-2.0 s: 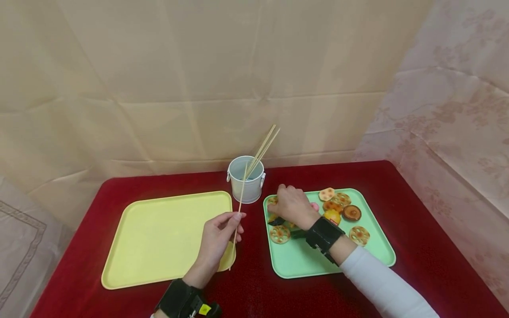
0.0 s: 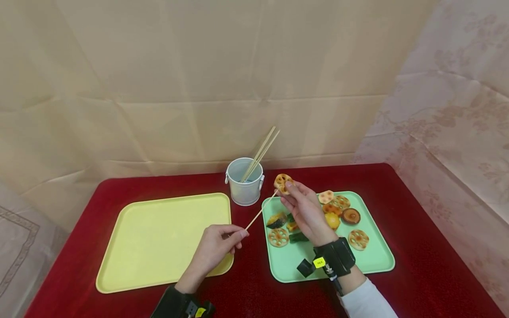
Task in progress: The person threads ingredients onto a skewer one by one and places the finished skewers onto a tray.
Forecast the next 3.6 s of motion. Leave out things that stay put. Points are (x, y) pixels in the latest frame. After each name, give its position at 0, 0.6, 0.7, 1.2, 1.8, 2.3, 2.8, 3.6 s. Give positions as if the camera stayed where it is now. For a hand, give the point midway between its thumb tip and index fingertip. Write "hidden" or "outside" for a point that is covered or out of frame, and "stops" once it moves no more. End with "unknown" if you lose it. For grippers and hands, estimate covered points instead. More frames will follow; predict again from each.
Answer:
lotus root slice: (283, 184) (280, 185) (280, 185) (270, 193) (261, 201) (255, 206) (250, 211) (246, 216)
right hand: (287, 182) (285, 183) (284, 183) (275, 190) (265, 198) (261, 203) (255, 209) (256, 208)

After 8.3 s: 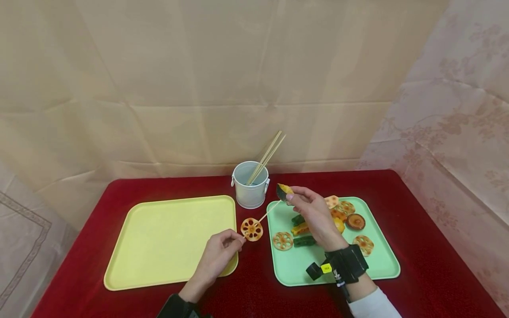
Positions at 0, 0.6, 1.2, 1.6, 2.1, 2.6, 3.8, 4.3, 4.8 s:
bamboo skewer: (255, 226) (255, 224) (255, 224) (256, 223) (255, 223) (254, 220) (247, 217) stops
lotus root slice: (251, 230) (251, 227) (252, 227) (251, 230) (250, 229) (247, 227) stops
dark-skinned yellow vegetable wedge: (284, 193) (272, 201) (263, 211) (261, 214) (261, 214) (259, 211) (253, 209) stops
lotus root slice: (282, 241) (282, 241) (282, 241) (282, 241) (282, 241) (282, 241) (281, 241) (281, 240) (280, 219)
right hand: (289, 191) (278, 202) (270, 213) (267, 214) (270, 212) (268, 214) (282, 243) (279, 238) (279, 215)

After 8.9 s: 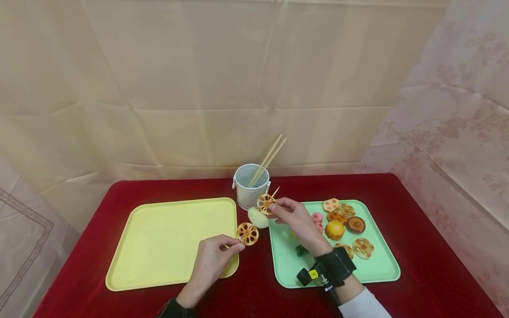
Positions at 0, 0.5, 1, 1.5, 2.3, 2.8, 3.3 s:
bamboo skewer: (253, 225) (253, 226) (252, 226) (237, 223) (168, 226) (145, 234) (134, 241)
lotus root slice: (247, 234) (247, 235) (247, 235) (231, 232) (164, 235) (142, 242) (132, 247)
dark-skinned yellow vegetable wedge: (258, 218) (258, 219) (258, 220) (241, 215) (173, 216) (149, 224) (139, 231)
lotus root slice: (266, 204) (266, 204) (266, 205) (251, 201) (180, 201) (155, 212) (144, 216)
left hand: (244, 246) (244, 246) (243, 248) (227, 245) (161, 248) (138, 255) (129, 261)

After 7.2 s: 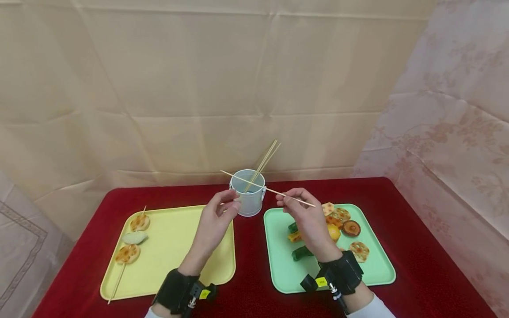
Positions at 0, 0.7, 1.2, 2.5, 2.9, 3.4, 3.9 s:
bamboo skewer: (268, 189) (241, 197) (227, 188) (225, 196) (221, 196) (218, 198) (224, 202)
green pepper piece: (301, 253) (301, 253) (301, 253) (301, 253) (301, 253) (301, 252) (297, 238)
left hand: (239, 198) (240, 195) (246, 195) (224, 209) (220, 209) (218, 212) (223, 216)
right hand: (286, 196) (272, 207) (269, 212) (297, 229) (303, 243) (302, 247) (299, 237)

